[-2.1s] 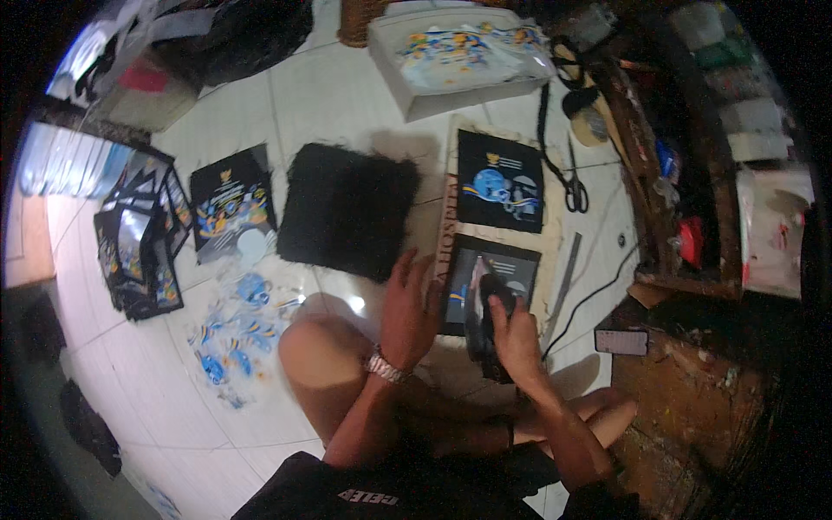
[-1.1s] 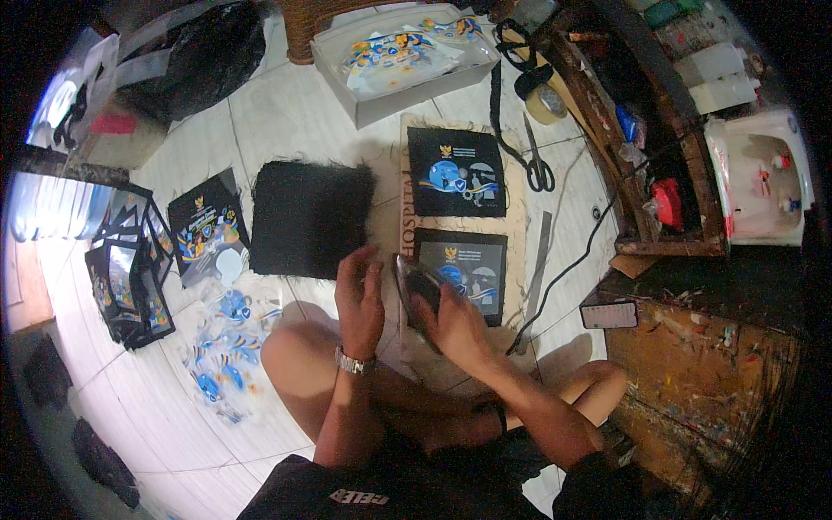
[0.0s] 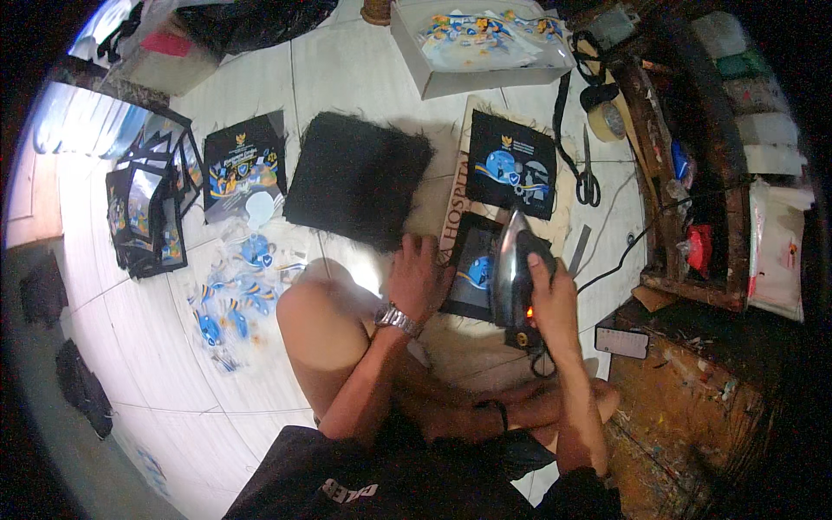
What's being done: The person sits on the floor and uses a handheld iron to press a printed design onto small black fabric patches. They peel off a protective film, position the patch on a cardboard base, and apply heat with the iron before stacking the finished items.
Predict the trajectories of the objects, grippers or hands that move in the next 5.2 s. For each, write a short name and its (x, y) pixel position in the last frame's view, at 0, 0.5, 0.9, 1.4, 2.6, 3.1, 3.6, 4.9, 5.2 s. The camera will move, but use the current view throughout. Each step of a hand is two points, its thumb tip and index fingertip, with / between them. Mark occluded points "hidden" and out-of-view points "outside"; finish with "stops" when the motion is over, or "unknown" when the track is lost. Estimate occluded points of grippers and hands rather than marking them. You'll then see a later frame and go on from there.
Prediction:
handheld iron: (521, 276) (501, 270) (542, 283) (534, 297) (524, 305) (543, 297) (627, 232) (626, 247) (626, 247)
black patch with blue helmet print: (490, 269) (490, 269) (490, 269) (490, 269) (490, 269) (490, 269) (490, 269) (416, 256) (339, 205)
left hand: (446, 270)/(429, 236) (443, 277)/(461, 244) (440, 278)/(463, 243) (439, 274)/(462, 241) (446, 271)/(463, 240) (453, 268)/(465, 241) (446, 245)/(458, 220) (351, 252)/(341, 221) (253, 227)/(258, 211)
right hand: (532, 255)/(537, 262) (505, 253)/(521, 265) (549, 261)/(556, 275) (548, 272)/(555, 290) (542, 277)/(549, 296) (561, 269)/(566, 287) (628, 244)/(634, 247) (476, 264)/(469, 235) (401, 196)/(405, 171)

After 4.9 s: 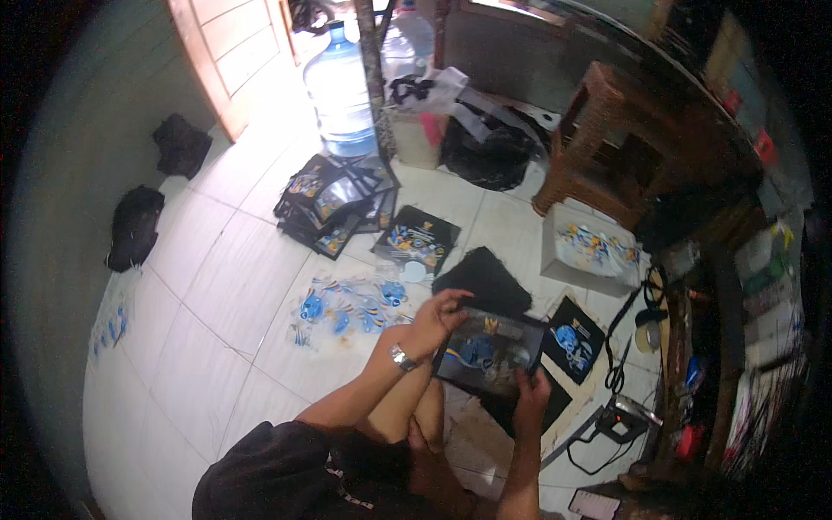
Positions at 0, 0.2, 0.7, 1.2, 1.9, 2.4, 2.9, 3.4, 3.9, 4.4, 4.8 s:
black patch with blue helmet print: (490, 351) (468, 295) (470, 281) (490, 230) stops
plain black fabric patch: hidden hidden (390, 275) (392, 295) (516, 385) (532, 411) (546, 417) (521, 394) stops
black patch with colorful print: (417, 240) (417, 240) (417, 240) (417, 240) (426, 232) (349, 190) stops
left hand: (465, 318)/(470, 300) (426, 268)/(431, 263) (373, 264)/(380, 254) (377, 282)/(390, 270) (405, 235)/(394, 227) (396, 271)/(394, 243) (454, 336)/(455, 304) (488, 372)/(490, 365) (479, 374)/(483, 364) (411, 289)/(404, 277) (330, 295)/(299, 293)
right hand: (524, 371)/(525, 358) (505, 309)/(510, 302) (514, 278)/(521, 277) (525, 241)/(533, 241) (518, 398)/(529, 390) (533, 426)/(541, 420) (563, 438)/(575, 426) (539, 410)/(553, 407) (536, 409)/(553, 402) (565, 419)/(574, 414) (548, 408)/(551, 401)

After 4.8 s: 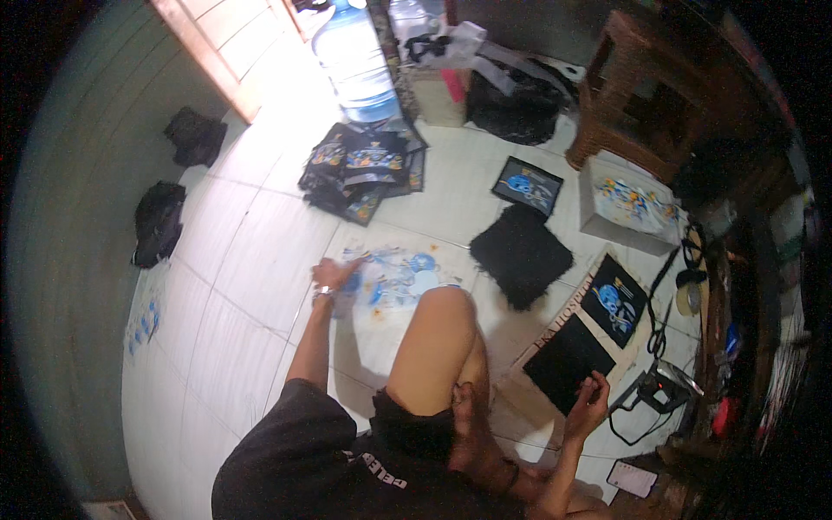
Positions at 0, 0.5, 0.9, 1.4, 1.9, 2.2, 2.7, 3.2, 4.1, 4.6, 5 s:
transfer film with blue design: hidden (382, 267) (561, 339) (565, 367) stops
left hand: (369, 264)/(337, 264) (393, 272)/(379, 271) (535, 378)/(542, 362) (536, 336)/(546, 321) (536, 350)/(560, 328) (534, 347)/(555, 323) (525, 342)/(544, 319) (529, 347)/(550, 330) (531, 341)/(549, 322) (528, 352)/(550, 331) (529, 349)/(551, 329)
right hand: (593, 379)/(597, 373) (567, 391)/(568, 387) (556, 385)/(555, 373) (591, 385)/(602, 380) (588, 379)/(602, 377) (579, 380)/(593, 376) (580, 380)/(592, 376) (574, 380)/(596, 372) stops

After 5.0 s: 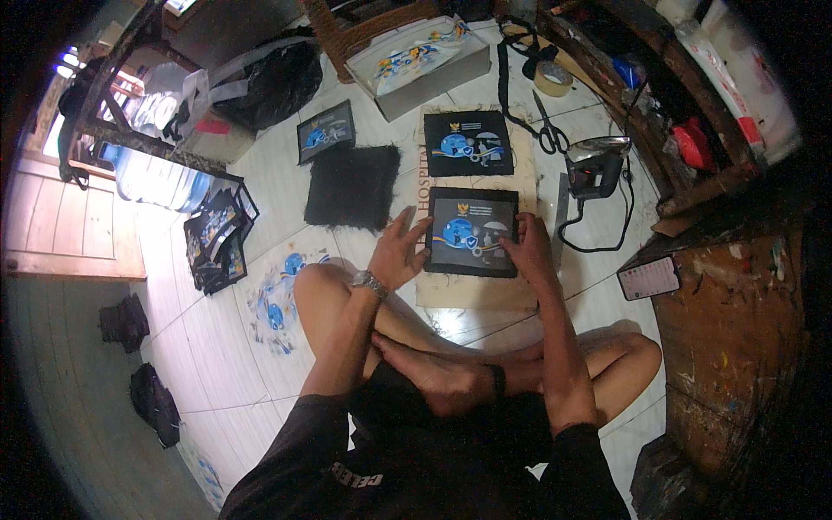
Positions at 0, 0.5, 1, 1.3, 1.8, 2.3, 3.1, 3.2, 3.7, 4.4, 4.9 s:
handheld iron: (595, 166) (595, 166) (593, 167) (595, 169) (542, 198) (511, 214) (479, 230) (485, 224) (512, 215) (473, 229) (470, 214)
left hand: (425, 251)/(427, 219) (423, 258)/(426, 225) (423, 257)/(427, 223) (428, 256)/(430, 222) (432, 258)/(433, 224) (434, 258)/(435, 223) (438, 258)/(438, 225) (439, 258)/(438, 226) (441, 260)/(440, 226) (441, 252)/(437, 215) (496, 274)/(500, 250)
right hand: (502, 240)/(517, 215) (571, 203)/(578, 205) (585, 188)/(602, 187) (590, 188)/(600, 187) (552, 170)/(553, 185) (513, 189)/(523, 205) (482, 208)/(495, 217) (489, 202)/(502, 211) (520, 189)/(527, 207) (467, 216)/(488, 218) (458, 265)/(475, 261)

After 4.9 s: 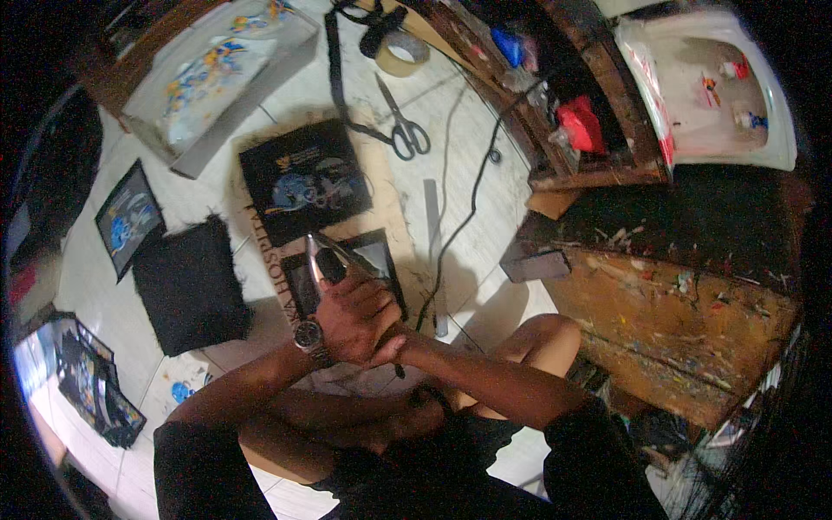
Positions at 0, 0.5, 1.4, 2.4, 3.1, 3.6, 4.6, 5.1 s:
handheld iron: (341, 279) (333, 279) (379, 292) (367, 279) (361, 265) (370, 272) (336, 296) (324, 295)
left hand: (398, 344)/(390, 313) (397, 349)/(394, 317) (466, 339)/(452, 316) (385, 295)/(376, 273) (359, 290)/(346, 269) (398, 302)/(387, 282) (276, 251)/(272, 251) (283, 250)/(273, 251)
right hand: (346, 332)/(355, 307) (339, 346)/(347, 323) (381, 307)/(393, 289) (315, 268)/(325, 248) (289, 271)/(300, 247) (338, 280)/(343, 259) (325, 284)/(352, 274) (322, 297)/(342, 292)

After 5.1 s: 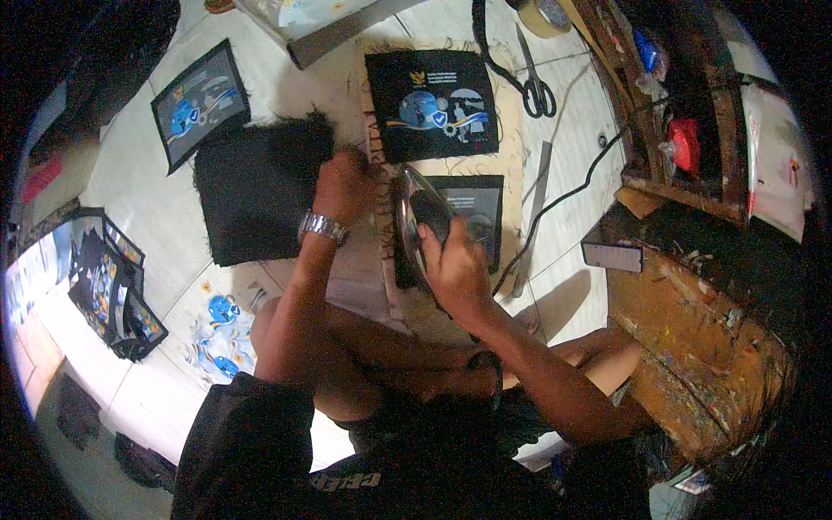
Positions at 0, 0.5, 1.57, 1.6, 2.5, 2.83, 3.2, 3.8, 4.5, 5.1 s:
handheld iron: (426, 227) (423, 228) (398, 243) (395, 244) (447, 251) (437, 243) (470, 222) (508, 230) (470, 239) (490, 218)
left hand: (377, 171)/(363, 170) (377, 166)/(364, 166) (368, 154)/(364, 143) (372, 148)/(367, 145) (394, 199)/(383, 143) (391, 223)/(359, 160) (389, 229)/(363, 161) (385, 212)/(358, 154) (396, 216)/(359, 150) (381, 214)/(357, 151)
right hand: (426, 230)/(445, 229) (425, 226)/(444, 229) (390, 240)/(413, 227) (389, 244)/(412, 230) (446, 250)/(462, 235) (435, 239)/(455, 231) (468, 215)/(488, 218) (509, 206)/(527, 211) (467, 219)/(479, 217) (492, 202)/(505, 207)

